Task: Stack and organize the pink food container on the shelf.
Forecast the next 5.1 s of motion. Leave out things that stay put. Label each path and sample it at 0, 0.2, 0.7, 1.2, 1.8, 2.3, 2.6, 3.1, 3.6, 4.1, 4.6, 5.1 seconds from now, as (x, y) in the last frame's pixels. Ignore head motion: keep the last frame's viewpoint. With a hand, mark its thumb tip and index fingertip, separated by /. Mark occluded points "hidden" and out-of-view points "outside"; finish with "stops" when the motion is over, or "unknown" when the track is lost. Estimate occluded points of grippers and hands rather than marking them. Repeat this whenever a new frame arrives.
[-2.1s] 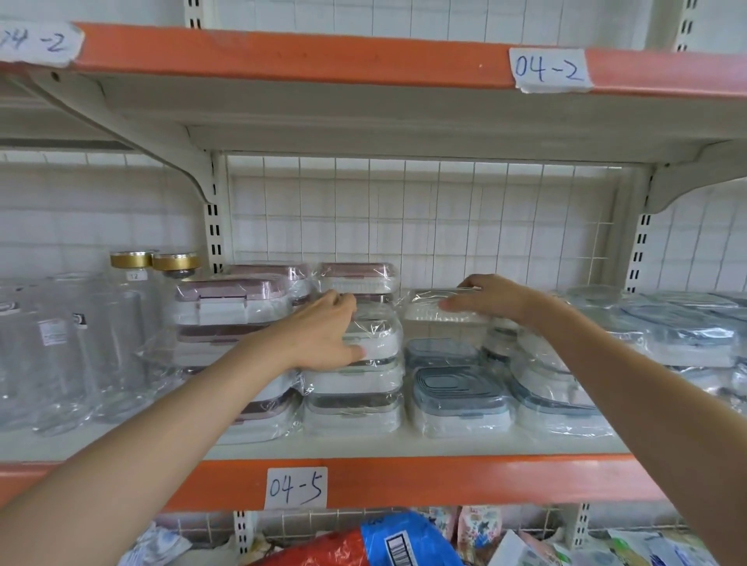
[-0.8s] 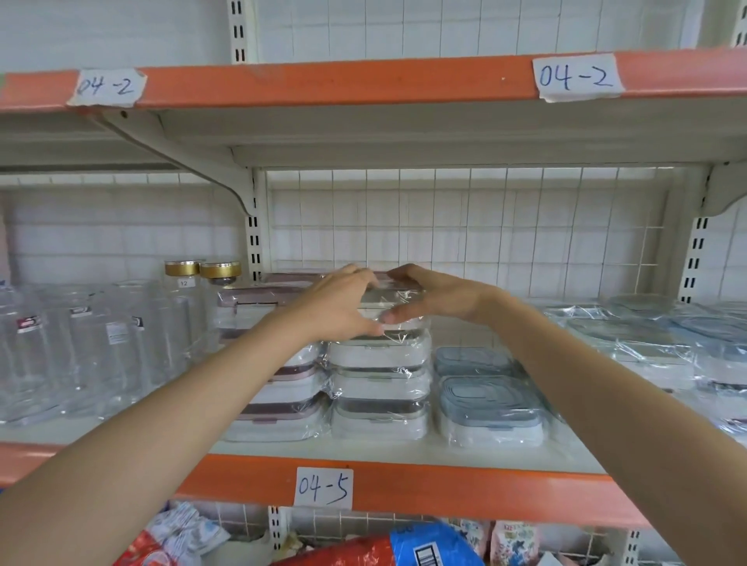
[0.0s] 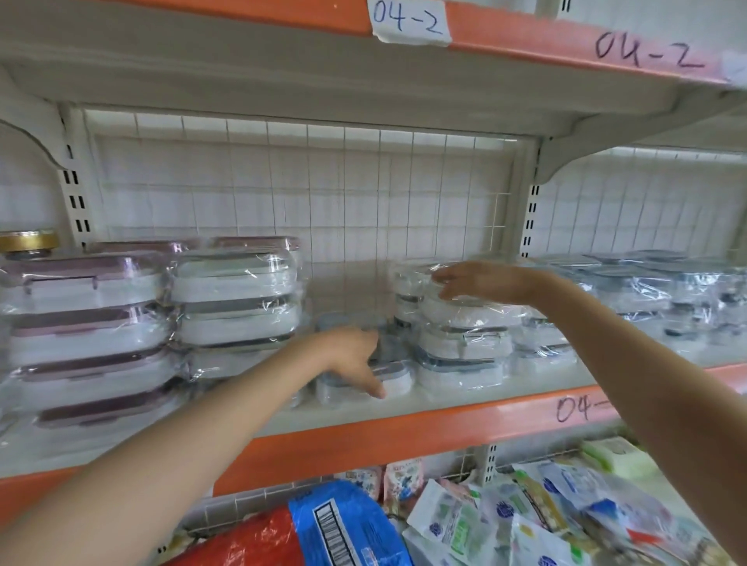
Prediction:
blue-lidded wrapped food container: (368, 376) (379, 347) (353, 307) stops
green-lidded wrapped food container: (473, 309) (473, 309) (473, 309) (473, 309) (441, 310) (393, 311) (373, 361) (374, 366) (374, 367) (372, 385) stops
green-lidded wrapped food container: (467, 342) (467, 342) (467, 342) (467, 342) (467, 342) (443, 345) (463, 341) (471, 337) (477, 335) (400, 340) (386, 344) (381, 340)
blue-lidded wrapped food container: (463, 373) (463, 373) (463, 373) (463, 373) (463, 373) (463, 373) (463, 373) (463, 373) (463, 373) (463, 373) (475, 330) (377, 260)
left hand: (390, 390)/(375, 342) (394, 368)/(382, 308) (365, 306)/(365, 292) (368, 327)/(364, 293) (404, 323)/(384, 276) (421, 337)/(400, 268) (391, 389)/(381, 317) (380, 396)/(372, 331) (388, 392)/(373, 326) (411, 361)/(378, 279) (395, 366)/(380, 306) (394, 346)/(375, 307)
right hand: (435, 290)/(428, 280) (439, 294)/(431, 271) (438, 300)/(435, 273) (430, 288)/(430, 262) (446, 317)/(428, 279) (442, 348)/(429, 316) (469, 343)/(452, 315) (477, 363)/(451, 320) (477, 360)/(453, 317) (401, 342)/(378, 287) (471, 350)/(447, 312) (370, 275)/(355, 238)

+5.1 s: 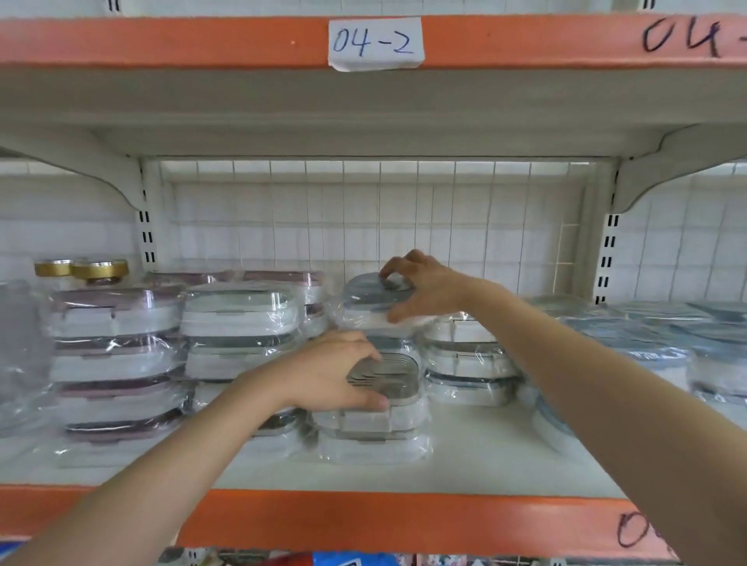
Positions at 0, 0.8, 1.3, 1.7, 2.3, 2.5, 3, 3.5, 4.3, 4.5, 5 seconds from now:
blue-lidded wrapped food container: (383, 302) (386, 326) stops
green-lidded wrapped food container: (458, 328) (465, 325) (469, 288) (488, 411) (486, 421) stops
green-lidded wrapped food container: (467, 359) (467, 359) (467, 359) (467, 359) (467, 359) (467, 359) (467, 359) (467, 359) (464, 344) (463, 327) (402, 290)
blue-lidded wrapped food container: (630, 352) (630, 352) (630, 352) (630, 352) (630, 352) (630, 352) (560, 317) (376, 293) (374, 295) (375, 294) (364, 288)
left hand: (395, 403)/(388, 353) (394, 336)/(399, 311) (384, 331)/(397, 317) (403, 331)/(409, 323) (432, 328)/(434, 304) (546, 329)/(521, 299) (584, 319)/(545, 281) (390, 293)/(381, 267) (377, 313)/(379, 263) (379, 309)/(379, 264) (345, 249)/(362, 237)
right hand: (387, 316)/(377, 275) (461, 347)/(455, 298) (473, 312)/(479, 264) (493, 450)/(478, 378) (490, 313)/(482, 300) (579, 308)/(560, 302) (646, 307)/(604, 297) (455, 351)/(450, 314) (441, 373)/(434, 318) (439, 330)/(453, 312) (386, 299)/(404, 259)

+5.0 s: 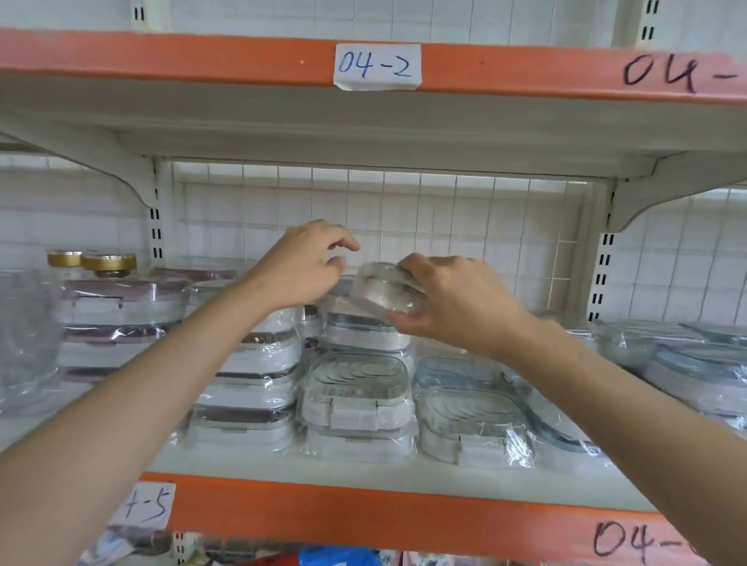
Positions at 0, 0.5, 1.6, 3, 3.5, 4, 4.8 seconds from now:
green-lidded wrapped food container: (474, 428) (474, 428) (359, 312) (349, 320) stops
green-lidded wrapped food container: (394, 295) (356, 360) (352, 366) stops
blue-lidded wrapped food container: (554, 414) (554, 414) (554, 414) (513, 336) (483, 357) (544, 373) (544, 373)
blue-lidded wrapped food container: (564, 450) (564, 450) (564, 450) (564, 450) (564, 450) (564, 450) (578, 435)
green-lidded wrapped food container: (552, 336) (552, 336) (552, 336) (552, 336) (538, 341) (542, 323) (452, 433)
left hand: (343, 254)/(360, 244) (369, 341)/(366, 308) (364, 324)/(340, 245) (492, 339)/(474, 299) (458, 351)/(454, 332) (488, 279)/(518, 265) (473, 334)/(495, 326)
right hand: (379, 303)/(399, 266) (398, 337)/(390, 322) (351, 310)/(364, 283) (560, 360)/(542, 310) (555, 367)/(549, 319) (568, 346)/(557, 300) (572, 441)/(537, 386)

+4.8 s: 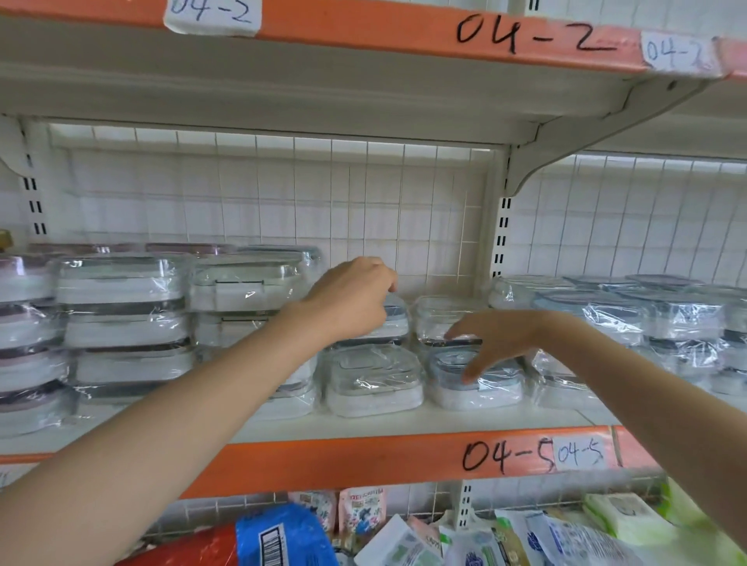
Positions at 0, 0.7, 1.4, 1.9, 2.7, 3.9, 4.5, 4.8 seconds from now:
blue-lidded wrapped food container: (475, 378) (430, 286) (384, 294) (374, 293) (399, 285) stops
green-lidded wrapped food container: (444, 317) (444, 317) (446, 318) (457, 271) (393, 356) stops
green-lidded wrapped food container: hidden (452, 347) (452, 347) (452, 347) (452, 347) (495, 321) (391, 321) (385, 315)
blue-lidded wrapped food container: (589, 313) (589, 313) (589, 313) (589, 313) (589, 313) (589, 313) (589, 313) (622, 319)
left hand: (369, 291)/(393, 284) (362, 261)/(391, 249) (383, 316)/(397, 269) (375, 311)/(382, 269) (441, 319)/(429, 309) (489, 328)/(478, 300) (394, 335)/(406, 288) (373, 323)/(404, 284)
right hand: (459, 381)/(438, 338) (426, 299)/(430, 261) (452, 346)/(443, 302) (456, 269)/(472, 268) (519, 289)/(496, 286) (558, 298)/(544, 294) (566, 311)/(546, 289) (572, 330)/(562, 286)

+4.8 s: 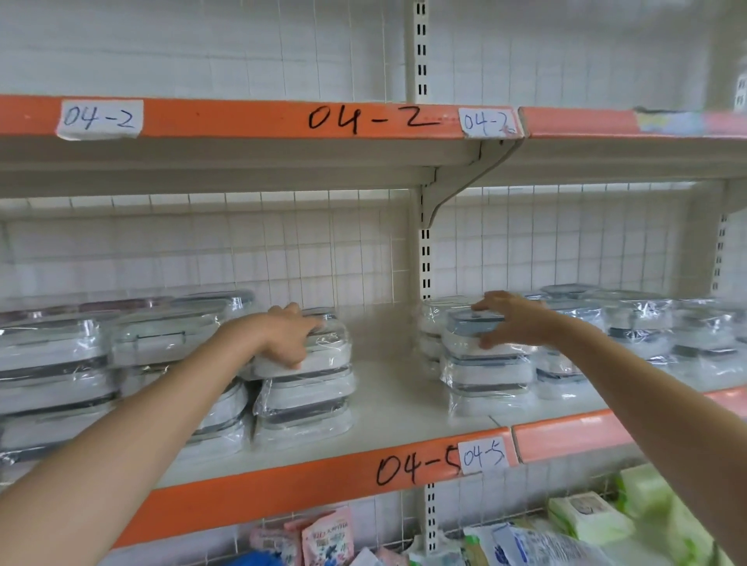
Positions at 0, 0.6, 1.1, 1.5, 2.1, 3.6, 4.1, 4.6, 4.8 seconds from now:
blue-lidded wrapped food container: (484, 333) (460, 314) (333, 297) (304, 304) (300, 299) stops
blue-lidded wrapped food container: (488, 370) (488, 370) (488, 370) (488, 370) (475, 364) (401, 390) (401, 390) (394, 391) (393, 385)
green-lidded wrapped food container: (490, 401) (490, 401) (490, 401) (490, 401) (490, 401) (477, 338) (308, 316) stops
left hand: (296, 357)/(328, 318) (305, 364)/(309, 328) (251, 309)/(229, 323) (245, 312)/(218, 325) (378, 309)/(379, 310) (419, 351)/(416, 330) (271, 282)/(283, 278) (325, 339)/(322, 289) (346, 331)/(349, 287)
right hand: (476, 344)/(469, 305) (452, 332)/(450, 296) (318, 304)/(341, 282) (303, 302)/(313, 283) (471, 337)/(458, 337) (464, 341)/(465, 302) (312, 321)/(321, 290) (401, 406)/(392, 376) (397, 391)/(388, 367)

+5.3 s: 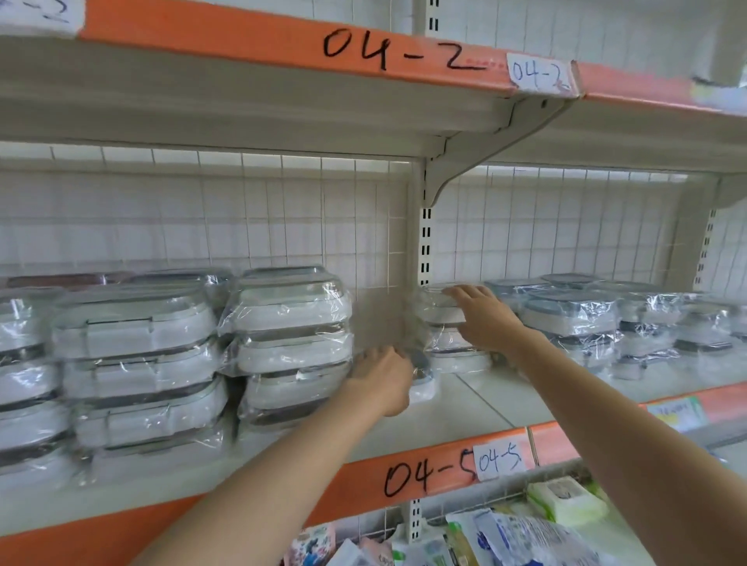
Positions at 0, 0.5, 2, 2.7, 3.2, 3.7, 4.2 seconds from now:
blue-lidded wrapped food container: (409, 376) (402, 370) (394, 351) stops
green-lidded wrapped food container: (446, 305) (446, 305) (455, 307) (470, 303) (459, 307) (445, 333) (427, 393)
green-lidded wrapped food container: (444, 336) (444, 336) (444, 336) (444, 336) (444, 336) (454, 331) (453, 312)
left hand: (397, 377)/(398, 352) (387, 392)/(394, 354) (390, 364)/(378, 338) (471, 312)/(427, 271) (479, 341)/(441, 275) (463, 367)/(435, 301) (463, 404)/(402, 334)
right hand: (466, 322)/(443, 284) (472, 317)/(447, 287) (468, 304)/(444, 286) (491, 290)/(464, 285) (513, 275)/(478, 258) (463, 352)/(443, 314) (460, 326)/(450, 294)

